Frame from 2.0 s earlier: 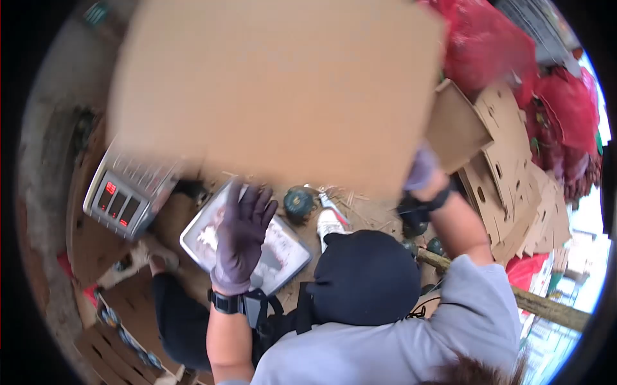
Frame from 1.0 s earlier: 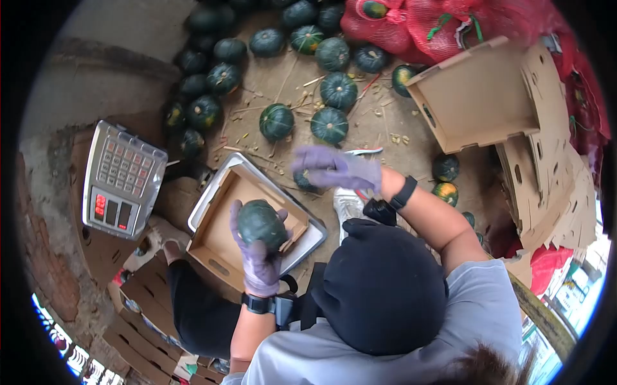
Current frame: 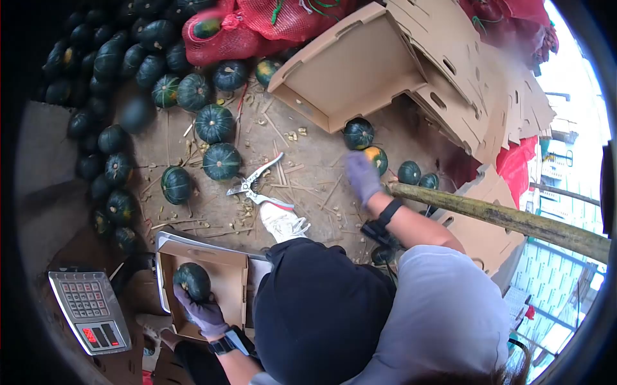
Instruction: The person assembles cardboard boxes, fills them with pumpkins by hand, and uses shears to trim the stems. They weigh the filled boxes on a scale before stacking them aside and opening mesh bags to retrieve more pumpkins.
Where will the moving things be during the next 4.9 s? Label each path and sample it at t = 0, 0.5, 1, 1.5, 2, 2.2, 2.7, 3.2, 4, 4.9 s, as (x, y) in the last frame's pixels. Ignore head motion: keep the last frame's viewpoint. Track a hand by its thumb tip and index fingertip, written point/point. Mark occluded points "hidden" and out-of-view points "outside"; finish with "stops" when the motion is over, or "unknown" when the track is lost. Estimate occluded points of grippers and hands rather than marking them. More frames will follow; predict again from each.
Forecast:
red-handled metal shears: (255, 187) (255, 187) (255, 187) (255, 187) (255, 187) (255, 187) (261, 195) (227, 228) (162, 298) (175, 315)
small dark green pumpkin: (192, 282) (186, 264) stops
small dark green pumpkin: (358, 133) (351, 155) (213, 304) (218, 317) stops
striped green pumpkin: hidden (374, 198) (369, 193) (359, 193) (174, 276) (162, 318) outside outside outside outside
left hand: (198, 289)/(174, 280) (165, 296)/(160, 276) (198, 307)/(195, 286) (229, 314)/(221, 311) (203, 275)/(174, 253) (179, 324)/(162, 281) outside/(160, 357) outside outside outside
right hand: (345, 161)/(342, 158) (343, 150)/(335, 147) (357, 191)/(361, 182) (361, 169)/(345, 183) (224, 229)/(198, 224) (265, 224)/(244, 188) (271, 214)/(260, 184) (191, 316)/(178, 288) (133, 302)/(149, 309) (158, 333)/(153, 325)

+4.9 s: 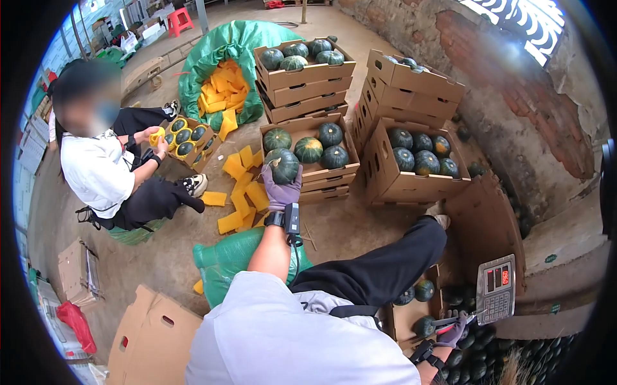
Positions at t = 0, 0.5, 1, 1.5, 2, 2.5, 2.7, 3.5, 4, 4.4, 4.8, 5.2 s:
red-handled metal shears: (446, 323) (454, 310) (454, 308) (453, 302) (444, 301) (439, 297) (434, 291) (483, 332) (466, 374) (437, 343) (435, 341) (435, 337)
striped green pumpkin: (281, 167) (301, 165) (310, 168) (307, 174) (318, 194) (386, 205) (436, 241) (444, 278) (415, 312) stops
left hand: (266, 165)/(275, 157) (297, 174)/(297, 163) (304, 173)/(303, 168) (290, 169)/(310, 161) (309, 173)/(347, 187) (383, 201)/(388, 190) (439, 239)/(439, 223) (452, 275)/(454, 263) (422, 311)/(427, 305) (431, 333)/(440, 322) (427, 327)/(438, 323) (426, 327)/(438, 323)
right hand: (461, 314)/(461, 310) (449, 308)/(458, 301) (446, 308)/(456, 299) (440, 307)/(451, 298) (431, 307)/(446, 296) (428, 300)/(443, 287) (421, 299)/(450, 282) (475, 325)/(488, 321) (457, 368)/(467, 369) (426, 351)/(439, 346) (431, 354)/(441, 338) (430, 350)/(439, 335)

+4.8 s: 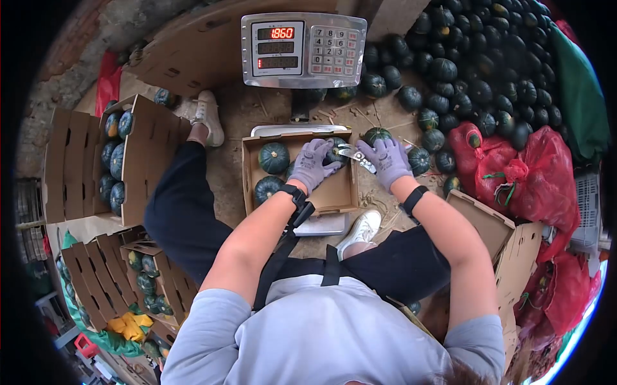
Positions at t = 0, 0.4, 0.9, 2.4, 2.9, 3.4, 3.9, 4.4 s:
cardboard tray box: (300, 173) (300, 173) (300, 173) (300, 173) (300, 173) (302, 177) (120, 237) (146, 279)
red-handled metal shears: (359, 158) (354, 156) (398, 168) (369, 196) stops
small dark green pumpkin: (274, 158) (274, 158) (274, 158) (274, 158) (274, 158) (271, 165) (87, 246) (139, 300)
small dark green pumpkin: (335, 152) (333, 152) (335, 153) (335, 153) (335, 153) (338, 148) (63, 169) (120, 262)
small dark green pumpkin: (270, 191) (270, 191) (270, 191) (270, 191) (270, 191) (275, 204) (131, 300) (157, 303)
striped green pumpkin: (302, 176) (302, 176) (302, 176) (302, 176) (302, 176) (307, 178) (95, 246) (139, 281)
green pumpkin with orange patch: hidden hidden hidden (393, 148) (340, 186) (349, 188) (105, 249) (142, 258)
left hand: (333, 164)/(333, 144) (333, 164)/(333, 143) (308, 149)/(310, 142) (279, 171)/(270, 148) (227, 179)/(219, 174) (254, 188)/(266, 190) (129, 326)/(118, 297) (151, 320)/(154, 317)
right hand: (381, 163)/(359, 143) (374, 160)/(355, 143) (413, 186)/(390, 155) (416, 138)/(387, 129) (376, 170)/(371, 158) (364, 205)/(358, 169) (97, 210)/(111, 124) (313, 260)/(279, 148)

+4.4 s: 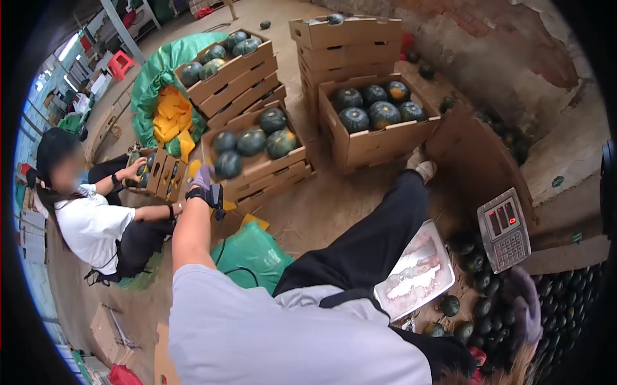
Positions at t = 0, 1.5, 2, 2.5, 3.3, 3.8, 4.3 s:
cardboard tray box: (253, 149) (302, 160) (302, 160) (302, 160) hidden hidden hidden
stuffed green sack: (251, 262) (282, 246) (357, 316) stops
left hand: (211, 161)/(214, 164) (281, 245)/(280, 232) (360, 291)/(353, 288) (327, 221)/(325, 223) (474, 249)/(468, 247) (487, 226)/(482, 227) (457, 271)/(452, 262)
right hand: (519, 302)/(517, 272) (477, 284)/(480, 273) (510, 271)/(513, 266) outside/(514, 384) (433, 295)/(431, 293) (453, 277)/(451, 276) outside

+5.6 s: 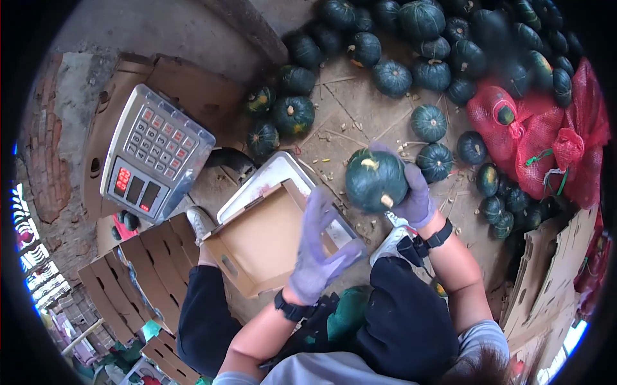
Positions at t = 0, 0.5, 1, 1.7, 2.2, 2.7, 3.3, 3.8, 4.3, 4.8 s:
red-handled metal shears: (397, 222) (394, 214) (390, 205) (391, 217) (382, 226) (384, 220) (393, 201) (376, 216) (374, 211) (376, 218)
green pumpkin with yellow scar: (376, 180) (285, 227) (265, 240) (328, 209) (355, 209) (356, 206) (348, 206) (335, 193) (343, 203) (342, 214)
left hand: (358, 245)/(320, 192) (268, 219)/(307, 205) (253, 230)/(289, 210) (349, 234)/(307, 183) (363, 235)/(343, 180) (364, 228)/(340, 177) (364, 233)/(331, 183) (313, 201)/(309, 165) (335, 210)/(324, 173) (320, 205)/(335, 188)
right hand: (415, 168)/(371, 150) (380, 233)/(371, 201) (390, 224)/(388, 191) (391, 232)/(372, 191) (402, 232)/(381, 195) (398, 224)/(381, 188) (391, 218)/(387, 176) (382, 223)/(374, 181) (369, 226)/(367, 175) (388, 221)/(360, 187)

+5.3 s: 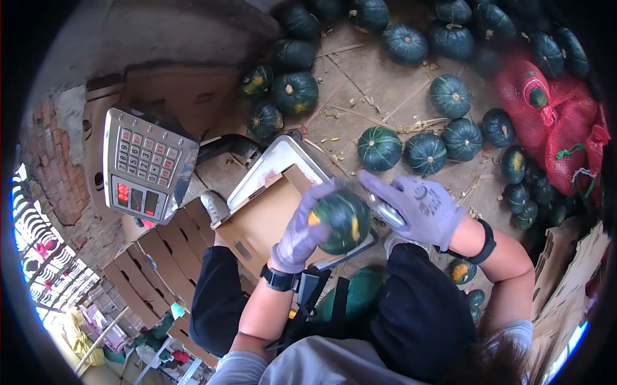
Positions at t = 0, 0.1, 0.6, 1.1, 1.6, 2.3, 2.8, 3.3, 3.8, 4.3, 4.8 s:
red-handled metal shears: (382, 208) (381, 197) (387, 212) (385, 212) (408, 193) stops
green pumpkin with yellow scar: (339, 221) (349, 242) (334, 205) (297, 278) (270, 240) (277, 229) stops
dark green pumpkin: hidden hidden hidden (366, 14) (366, 14) outside (284, 198) (293, 191) (289, 188) stops
dark green pumpkin: hidden hidden hidden hidden (491, 22) (491, 22) (491, 21) (473, 52) (323, 225) (324, 221) (332, 234)
dark green pumpkin: hidden hidden hidden hidden (546, 54) (546, 54) (546, 54) (546, 54) (544, 55) (505, 75) (464, 221)
left hand: (321, 222)/(341, 183) (305, 240)/(357, 196) (280, 200)/(333, 175) (259, 255)/(298, 238) (275, 242)/(257, 225) (329, 257)/(331, 237) (303, 208)/(266, 176) (318, 211)/(286, 178) (307, 229)/(302, 205) (317, 233)/(308, 208) (297, 262)/(266, 229)
right hand: (395, 218)/(368, 178) (388, 215)/(371, 173) (406, 220)/(386, 183) (386, 234)/(374, 198) (366, 165)/(368, 138) outside (448, 20)/outside (476, 48)/(477, 28) (507, 35)/(509, 14) (514, 98)/(517, 43) (449, 238)/(440, 171)

